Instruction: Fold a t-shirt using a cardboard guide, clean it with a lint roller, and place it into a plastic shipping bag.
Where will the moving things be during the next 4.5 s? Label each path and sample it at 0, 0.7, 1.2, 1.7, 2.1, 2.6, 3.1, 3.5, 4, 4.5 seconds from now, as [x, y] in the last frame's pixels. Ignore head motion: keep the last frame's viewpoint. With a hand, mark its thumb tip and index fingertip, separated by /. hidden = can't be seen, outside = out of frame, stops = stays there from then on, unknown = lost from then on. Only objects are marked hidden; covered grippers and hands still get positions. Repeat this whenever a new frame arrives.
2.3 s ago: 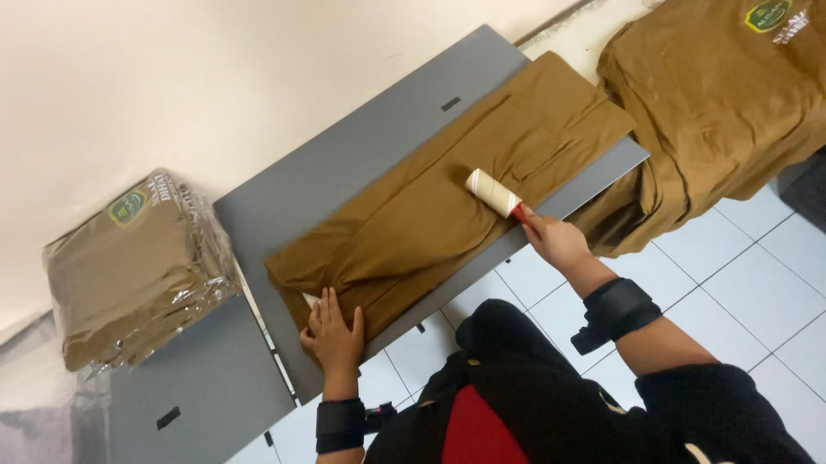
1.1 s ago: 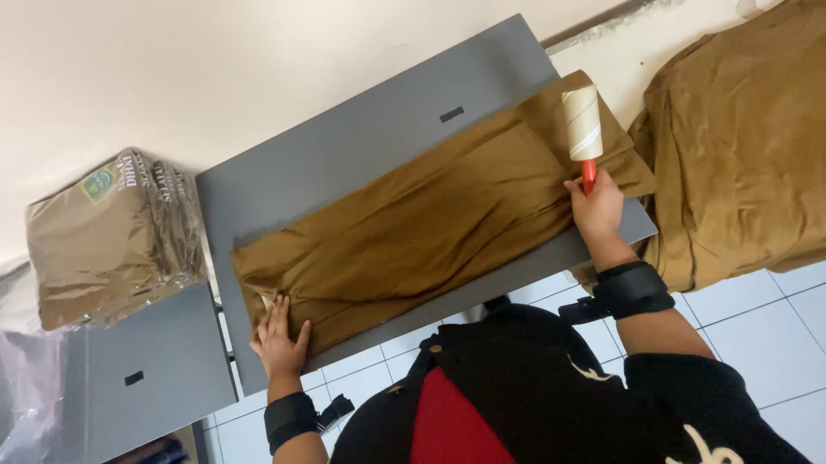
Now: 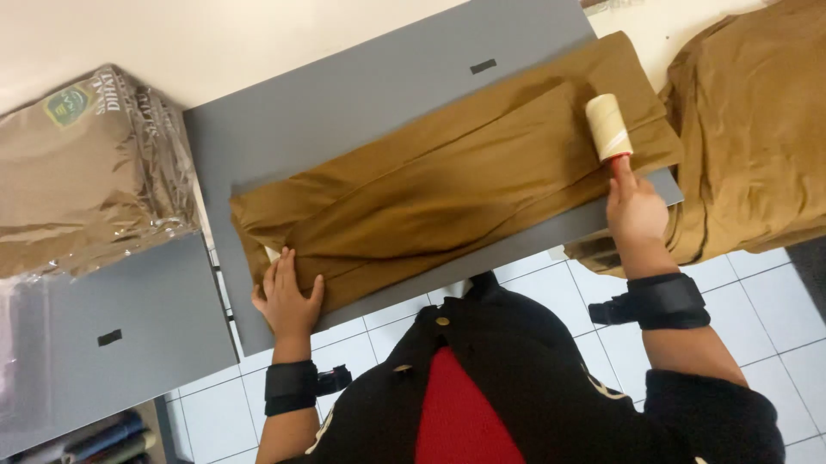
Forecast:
lint roller with red handle: [614, 144] [670, 155] [579, 145] [499, 156] [634, 73] [638, 68] [518, 169] [570, 133] [563, 159] [473, 218]
left hand: [321, 278]/[291, 250] [314, 272]/[285, 245] [316, 272]/[287, 245] [320, 268]/[292, 240] [322, 269]/[294, 241] [321, 268]/[294, 240] [318, 265]/[290, 238] stops
right hand: [611, 182]/[621, 159] [654, 198]/[677, 173] [582, 185]/[589, 168] [535, 191]/[519, 162] [635, 120]/[647, 77] [639, 102]/[652, 74] [554, 210]/[538, 181] [572, 183]/[585, 147] [558, 203]/[575, 168] [493, 258]/[487, 230]

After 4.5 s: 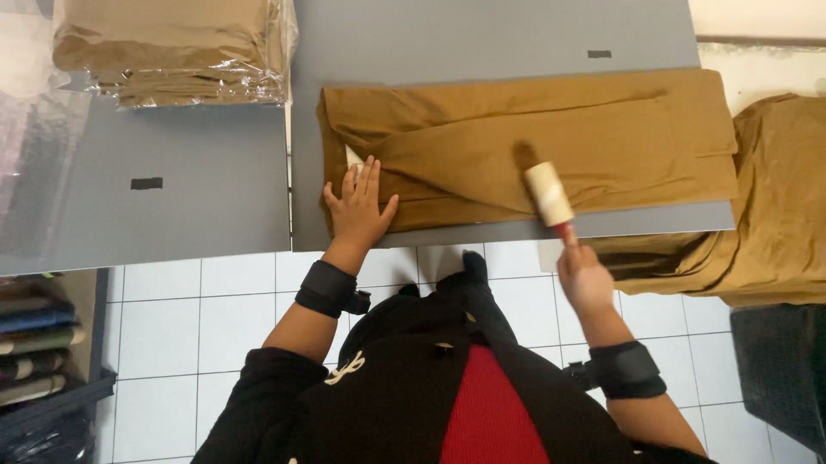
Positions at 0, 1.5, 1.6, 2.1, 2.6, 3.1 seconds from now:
lint roller with red handle: [556, 210] [583, 120] [607, 131] [581, 113] [814, 114] [778, 111]
left hand: [394, 198]/[374, 161] [389, 202]/[369, 166] [392, 200]/[371, 164] [397, 201]/[380, 164] [383, 205]/[373, 172] [361, 214]/[343, 182]
right hand: [560, 255]/[568, 226] [567, 152]/[588, 131] [576, 154]/[596, 139] [586, 156]/[594, 125] [804, 145]/[810, 137] [814, 98]/[822, 87]

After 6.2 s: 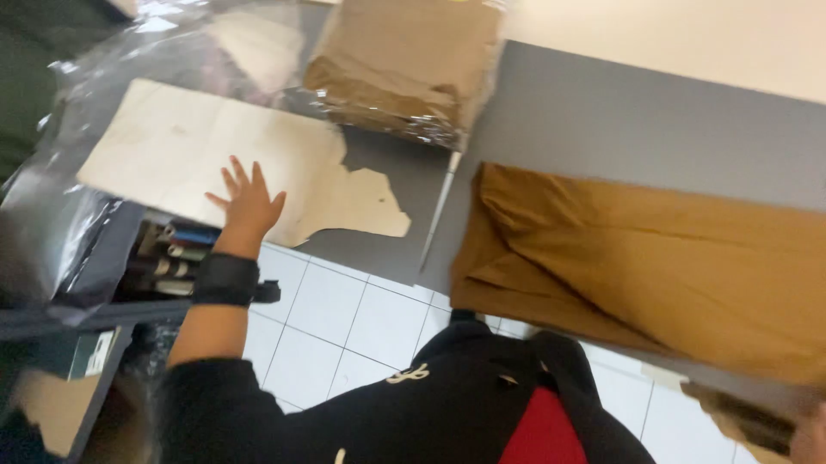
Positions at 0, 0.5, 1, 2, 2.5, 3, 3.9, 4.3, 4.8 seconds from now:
brown t-shirt with green logo: [684, 273] [681, 302] [702, 303] [672, 299] [659, 298] [652, 291] [693, 303] [608, 243] [595, 245]
white cardboard folding guide: [239, 165] [325, 194] stops
left hand: [288, 197]/[258, 164] [494, 293]/[472, 247] [534, 275]/[513, 236] [718, 409]/[736, 351] [712, 404]/[730, 347] [709, 404]/[727, 351] [625, 303]/[627, 261] [617, 289]/[633, 263] [615, 312]/[629, 287]

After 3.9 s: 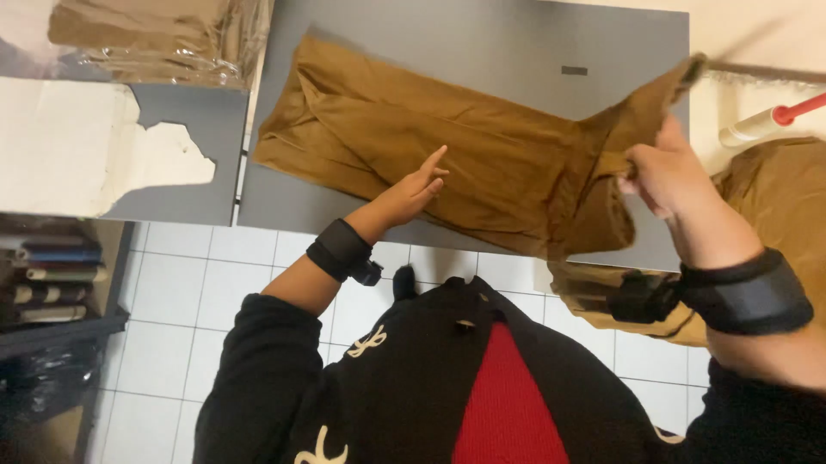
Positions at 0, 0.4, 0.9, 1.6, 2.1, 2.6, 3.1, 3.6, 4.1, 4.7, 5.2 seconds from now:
brown t-shirt with green logo: [478, 161] [407, 128] [404, 136] [413, 121] [432, 116] [453, 134] [468, 134] [470, 145] [470, 145] [479, 158] [463, 120]
left hand: [441, 185]/[442, 146] [440, 176]/[452, 148] [450, 200]/[456, 173] [406, 157]/[421, 152] [416, 173]/[388, 155] [414, 172]/[400, 165] [428, 179]/[416, 169] [447, 212]/[440, 176] [449, 254]/[470, 233] [451, 248]/[466, 236] [399, 87]/[388, 74]
right hand: [629, 154]/[642, 113] [528, 137]/[550, 110] [528, 220]/[536, 185] [564, 164]/[573, 140] [544, 120]/[547, 110] [558, 180]/[567, 176] [542, 127]/[545, 123] [548, 177]/[539, 128] [557, 210]/[519, 195] [598, 191]/[568, 185] [513, 59]/[504, 43]

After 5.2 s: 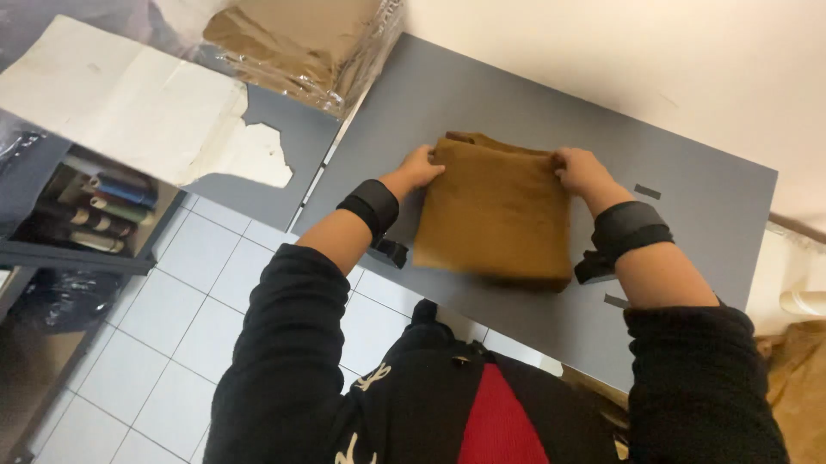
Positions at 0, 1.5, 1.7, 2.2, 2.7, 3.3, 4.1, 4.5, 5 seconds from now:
brown t-shirt with green logo: [496, 213] [514, 190] [520, 235] [507, 248] [509, 271] [506, 272] [510, 269] [511, 259] [535, 273]
left hand: [444, 166]/[438, 150] [396, 282]/[393, 257] [417, 295]/[415, 272] [462, 299]/[447, 286] [439, 279]/[428, 269] [445, 289]/[436, 278] [446, 285]/[442, 279] [448, 277]/[440, 269] [465, 316]/[470, 276]
right hand: [558, 172]/[553, 155] [571, 191]/[558, 166] [570, 279]/[559, 265] [574, 291]/[593, 265] [563, 346]/[567, 319] [564, 227]/[594, 220] [586, 251]/[584, 261] [573, 295]/[581, 292] [542, 354]/[544, 313]

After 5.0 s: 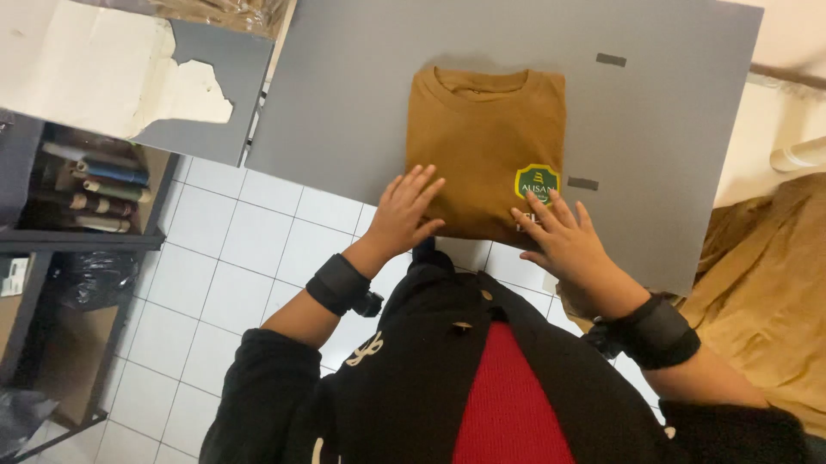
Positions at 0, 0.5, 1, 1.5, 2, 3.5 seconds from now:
left hand: [438, 221]/[434, 175] [429, 222]/[453, 187] [443, 212]/[465, 167] [437, 216]/[447, 201] [445, 210]/[456, 176] [450, 216]/[448, 161]
right hand: [525, 249]/[522, 204] [538, 230]/[551, 202] [549, 210]/[555, 203] [544, 227]/[551, 230] [494, 205]/[499, 185] [598, 216]/[627, 198]

